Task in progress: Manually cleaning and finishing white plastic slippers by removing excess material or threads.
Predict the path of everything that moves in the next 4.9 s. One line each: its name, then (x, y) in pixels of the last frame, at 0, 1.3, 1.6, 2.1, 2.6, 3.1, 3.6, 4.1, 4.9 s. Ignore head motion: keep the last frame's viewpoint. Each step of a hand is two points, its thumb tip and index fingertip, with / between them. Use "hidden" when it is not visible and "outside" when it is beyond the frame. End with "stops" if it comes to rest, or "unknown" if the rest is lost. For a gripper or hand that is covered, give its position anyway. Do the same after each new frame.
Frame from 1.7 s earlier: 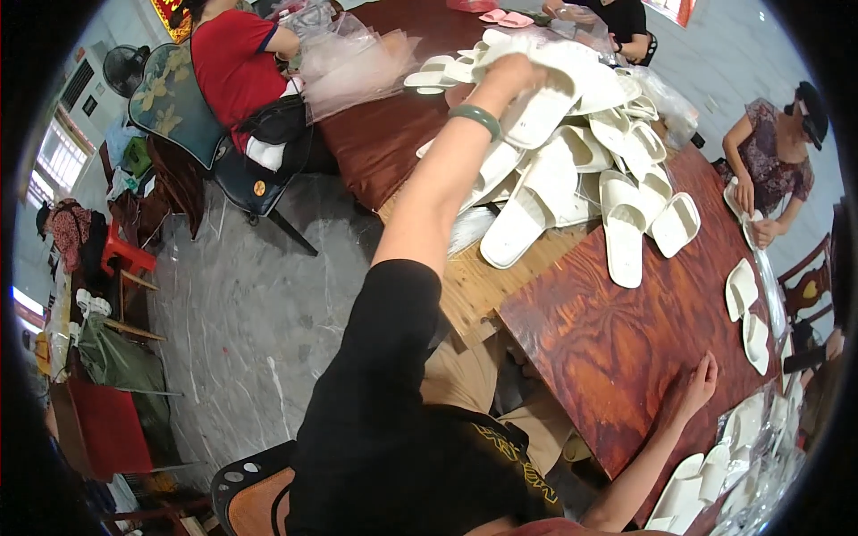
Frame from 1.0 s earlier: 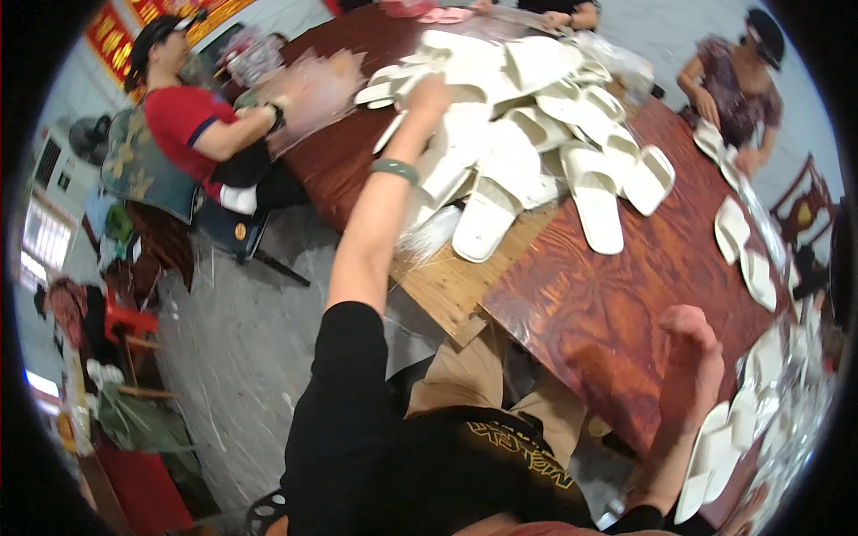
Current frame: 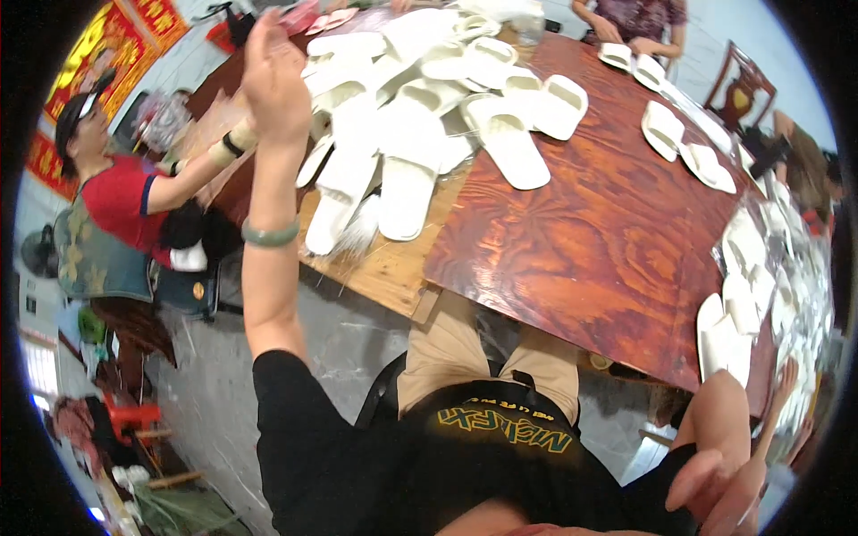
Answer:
pair of white slippers: (724, 338) (724, 338) (724, 338) (724, 351) (644, 302) (623, 249) (615, 250) stops
thin clear plastic fastener string: hidden hidden hidden hidden hidden hidden (592, 207) (625, 215) (575, 303)
left hand: (286, 32)/(282, 6) (638, 240)/(644, 216) (615, 229)/(622, 211) (613, 232)/(614, 218) (596, 196)/(592, 190) (601, 188)/(603, 174) (596, 195)/(598, 176) (613, 215)/(615, 217) (564, 308)/(560, 320)

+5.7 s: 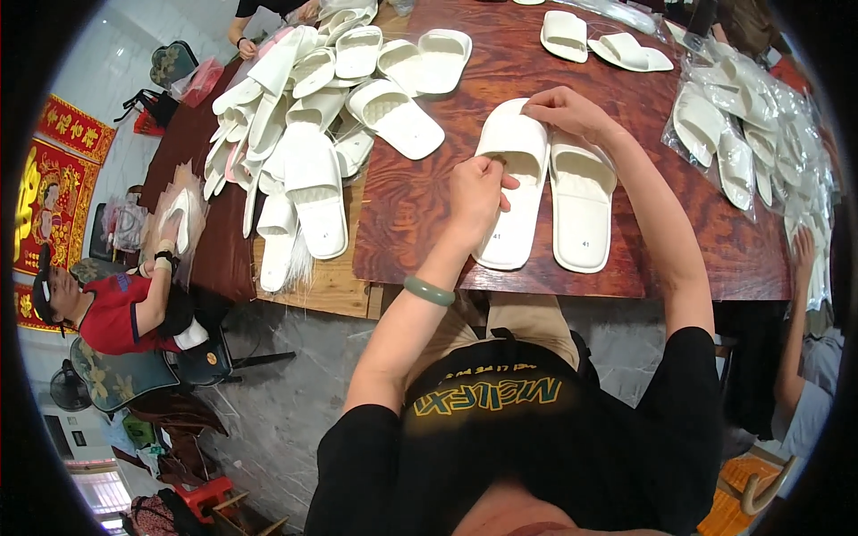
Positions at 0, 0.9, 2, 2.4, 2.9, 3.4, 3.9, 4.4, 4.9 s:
thin clear plastic fastener string: (504, 166) (510, 141) (502, 94) (507, 88) (521, 103) (493, 199) (584, 187) (563, 150) (562, 134)
left hand: (502, 162)/(510, 174) (511, 152)/(502, 158) (504, 110)/(498, 101) (519, 102)/(524, 97) (521, 102)/(521, 97) (506, 95)/(510, 92) (524, 80)/(531, 88) (552, 116)/(546, 115) (572, 121)/(567, 130)
right hand: (523, 113)/(521, 118) (504, 114)/(510, 124) (511, 93)/(509, 89) (515, 88)/(511, 85) (495, 179)/(495, 171) (536, 217)/(526, 201) (581, 219)/(579, 223) (568, 189)/(572, 194) (567, 177)/(571, 174)

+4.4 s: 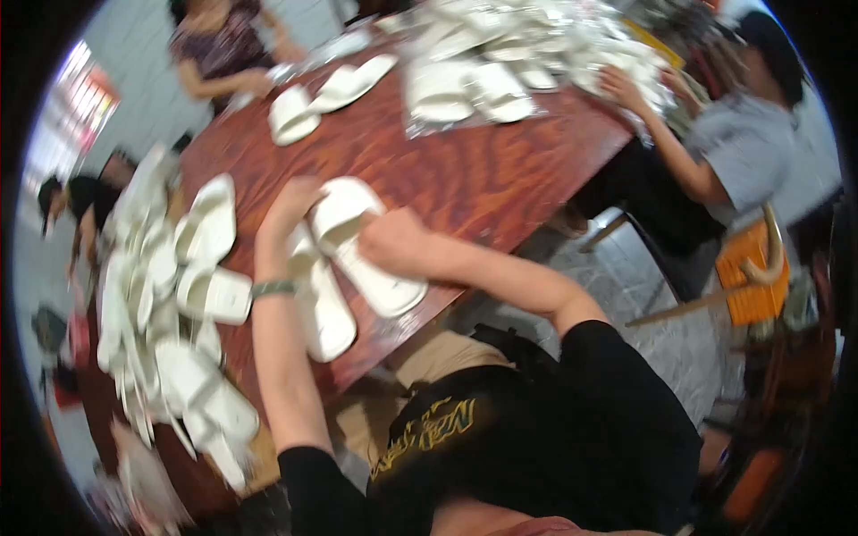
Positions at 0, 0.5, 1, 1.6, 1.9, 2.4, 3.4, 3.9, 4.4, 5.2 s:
thin clear plastic fastener string: (342, 217) (332, 205) (311, 195) (296, 183) (278, 198) (280, 188) (282, 194) stops
left hand: (318, 195)/(314, 198) (333, 187)/(336, 196) (286, 183)/(294, 183) (273, 195)/(287, 203) (269, 200)/(277, 202) (266, 199)/(277, 198) (272, 200)/(280, 196) stops
right hand: (365, 246)/(372, 246) (359, 237)/(360, 230) (329, 201)/(331, 199) (307, 174)/(301, 179) (290, 181)/(285, 184) (292, 188)/(289, 190) (289, 194)/(290, 189) stops

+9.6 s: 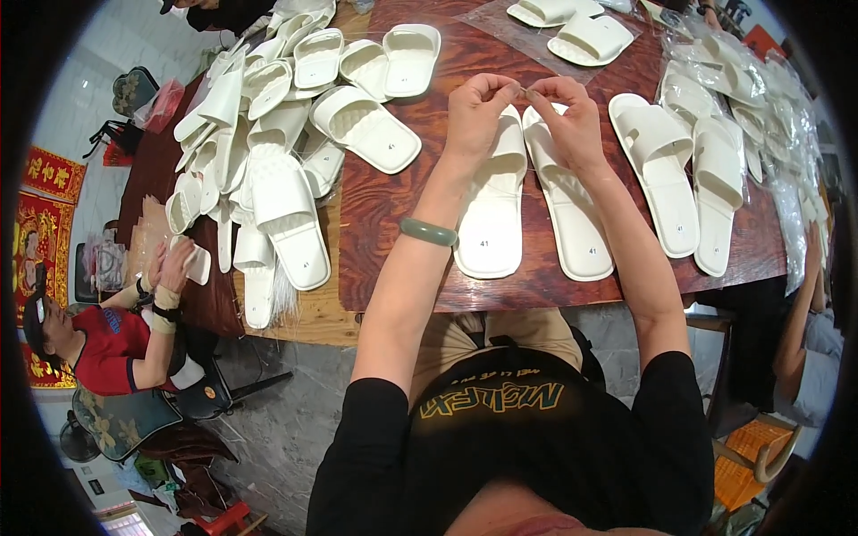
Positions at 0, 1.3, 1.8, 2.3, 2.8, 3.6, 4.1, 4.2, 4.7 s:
pair of white slippers: (528, 192) (528, 192) (528, 192) (528, 192) (528, 192) (536, 174) (312, 178) (231, 169) (208, 235)
left hand: (516, 88)/(519, 88) (517, 88)/(519, 86) (515, 86)/(517, 85) (517, 85)/(520, 85) (478, 59)/(478, 59) (544, 155)/(525, 164) (272, 202)/(280, 197) (220, 215)/(233, 200) (207, 232)/(216, 236)
right hand: (531, 96)/(532, 93) (533, 96)/(534, 93) (532, 97)/(533, 92) (532, 96)/(535, 92) (541, 85)/(538, 84) (599, 60)/(592, 52) (584, 81)/(576, 78) (552, 95)/(550, 92) (670, 198)/(677, 198)

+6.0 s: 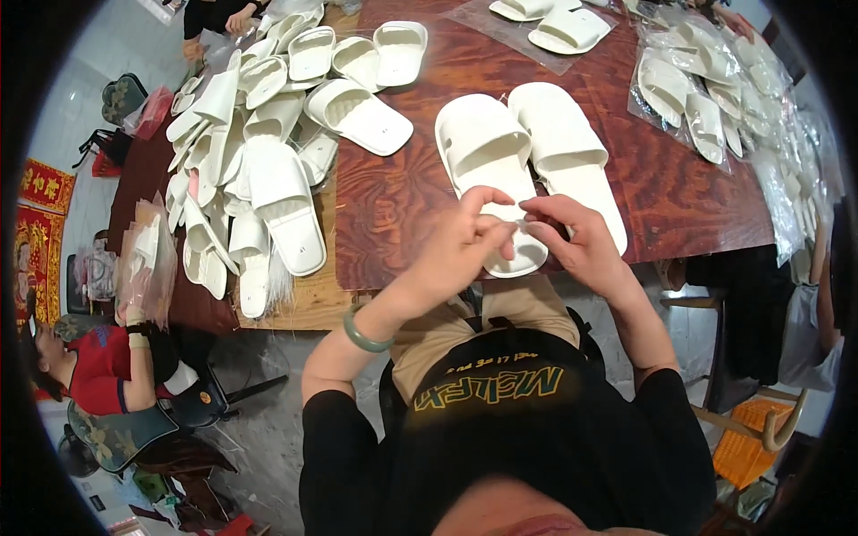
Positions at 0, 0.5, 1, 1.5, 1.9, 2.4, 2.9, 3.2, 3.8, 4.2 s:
thin clear plastic fastener string: (517, 218) (503, 212) (509, 171) (488, 148) (484, 143) (466, 110) (456, 84) (465, 97) (516, 217) (576, 167)
left hand: (507, 228)/(508, 212) (494, 251)/(497, 259) (500, 180)/(501, 189) (492, 155)/(486, 162) (487, 152)/(481, 161) (489, 154)/(484, 166) (468, 87)/(473, 85) (481, 91)/(487, 88) (480, 85)/(485, 88) (494, 82)/(495, 89)
right hand: (538, 224)/(534, 210) (516, 158)/(516, 152) (514, 100)/(513, 96) (453, 111)/(471, 110) (482, 83)/(477, 83) (459, 102)/(458, 95) (459, 81)/(458, 77) (478, 129)/(469, 117) (524, 215)/(515, 209) (600, 171)/(585, 160)

